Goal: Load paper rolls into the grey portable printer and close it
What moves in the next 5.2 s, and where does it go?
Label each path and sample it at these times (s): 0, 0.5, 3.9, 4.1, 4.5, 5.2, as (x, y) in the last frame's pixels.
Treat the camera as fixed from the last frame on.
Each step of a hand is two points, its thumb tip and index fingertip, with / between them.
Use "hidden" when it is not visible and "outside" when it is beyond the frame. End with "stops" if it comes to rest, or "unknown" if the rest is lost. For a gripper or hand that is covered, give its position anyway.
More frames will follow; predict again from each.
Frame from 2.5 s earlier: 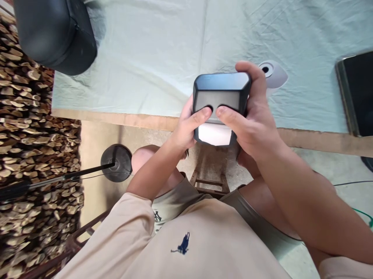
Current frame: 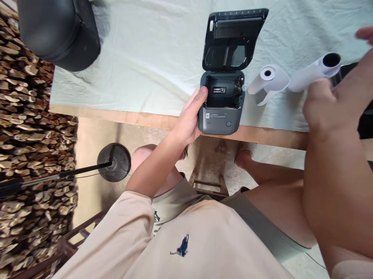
grey portable printer: (222, 101) (223, 101) (212, 107) (213, 104) (223, 103) (226, 102)
white paper roll with narrow core: (267, 81) (264, 79) (244, 103) (236, 101) (228, 105) (230, 122)
left hand: (204, 85)/(218, 81) (207, 84)/(227, 89) (210, 90)/(217, 89) (207, 87)/(214, 94) (215, 106)/(217, 86) (205, 99)/(208, 73)
right hand: (302, 80)/(339, 44) (257, 88)/(264, 71) (225, 107)/(226, 98) (227, 110)/(222, 108) (230, 113)/(222, 109) (243, 91)/(247, 69)

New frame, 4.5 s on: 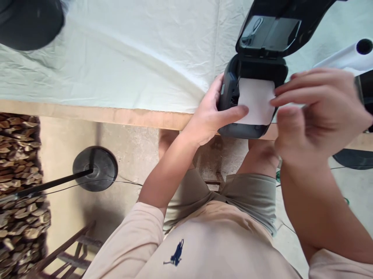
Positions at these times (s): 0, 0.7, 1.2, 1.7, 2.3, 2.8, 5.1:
grey portable printer: (252, 95) (257, 94) (255, 99) (259, 101) (256, 103) (256, 100) (250, 102)
white paper roll with wide black core: (345, 61) (345, 61) (345, 61) (345, 61) (345, 61) hidden (272, 100)
white paper roll with narrow core: (255, 98) (255, 119) (250, 122) (247, 125) (256, 102) (352, 81) hidden
left hand: (244, 99)/(243, 73) (224, 90)/(228, 56) (233, 72)/(264, 70) (224, 74)/(245, 63) (250, 83)/(260, 69) (241, 77)/(262, 69) (245, 77)/(258, 63)
right hand: (281, 106)/(265, 101) (312, 75)/(299, 48) (274, 95)/(296, 52) (259, 128)/(320, 50) (255, 101)/(260, 87) (335, 81)/(337, 61) (266, 104)/(257, 75)

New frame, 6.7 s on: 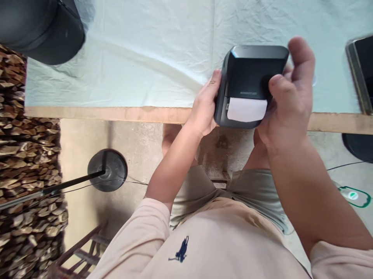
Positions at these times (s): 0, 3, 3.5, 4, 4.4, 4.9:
white paper roll with wide black core: (247, 109) hidden hidden (351, 70) stops
white paper roll with narrow core: (283, 84) (283, 84) (262, 70) (244, 83) (251, 86) (255, 93)

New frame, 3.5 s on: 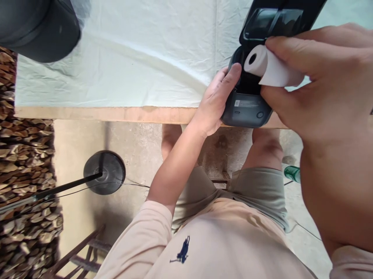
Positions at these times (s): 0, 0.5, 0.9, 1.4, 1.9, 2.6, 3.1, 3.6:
grey portable printer: (251, 87) (250, 84) (257, 81) (261, 83) (250, 84) (257, 84) (261, 88) (264, 87)
white paper roll with narrow core: (271, 67) (249, 80) (240, 85) (241, 92) (229, 116) (235, 102) (236, 102) (241, 85)
left hand: (239, 61)/(249, 69) (239, 63)/(247, 71) (248, 77)/(255, 62) (261, 98)/(249, 49) (245, 97)/(276, 82) (224, 65)/(244, 56) (236, 58)/(259, 54) (243, 58)/(271, 69)
right hand: (266, 83)/(257, 52) (263, 93)/(250, 83) (256, 113)/(248, 99) (361, 1)/outside unknown

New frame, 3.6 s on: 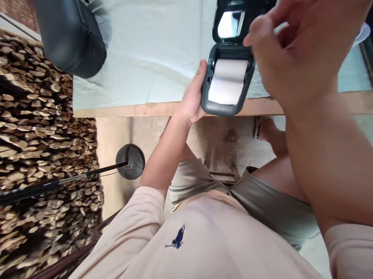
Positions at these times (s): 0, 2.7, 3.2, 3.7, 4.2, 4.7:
grey portable printer: (228, 78) (225, 71) (221, 72) (222, 66) (227, 64) (220, 69)
white paper roll with wide black core: (361, 34) (262, 7) (216, 51) (218, 62) (223, 84) (209, 90)
white paper roll with narrow core: (228, 76) (254, 64) stops
left hand: (204, 55)/(231, 61) (206, 57)/(220, 54) (200, 56)/(218, 58) (215, 73)/(216, 54) (220, 88)/(214, 53) (194, 65)/(212, 65)
right hand: (247, 28)/(252, 20) (255, 41)/outside (234, 51)/(230, 59) (246, 33)/(244, 34) (258, 4)/outside (211, 77)/(219, 35)

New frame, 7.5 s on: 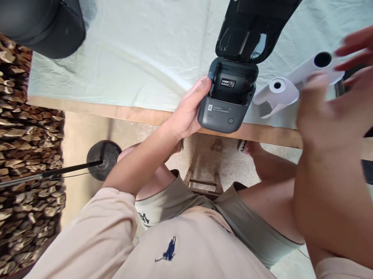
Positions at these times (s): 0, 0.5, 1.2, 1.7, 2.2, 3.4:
white paper roll with narrow core: (274, 94) (275, 87) (241, 89) (230, 95) (228, 103) (215, 116)
left hand: (209, 77)/(224, 83) (210, 78)/(228, 81) (215, 82)/(225, 78) (210, 80)/(220, 78) (223, 113)/(222, 76) (204, 81)/(220, 83)
right hand: (274, 94)/(302, 60) (261, 97)/(282, 65) (242, 97)/(231, 79) (236, 104)/(231, 105) (282, 72)/(299, 23) (232, 112)/(255, 45)

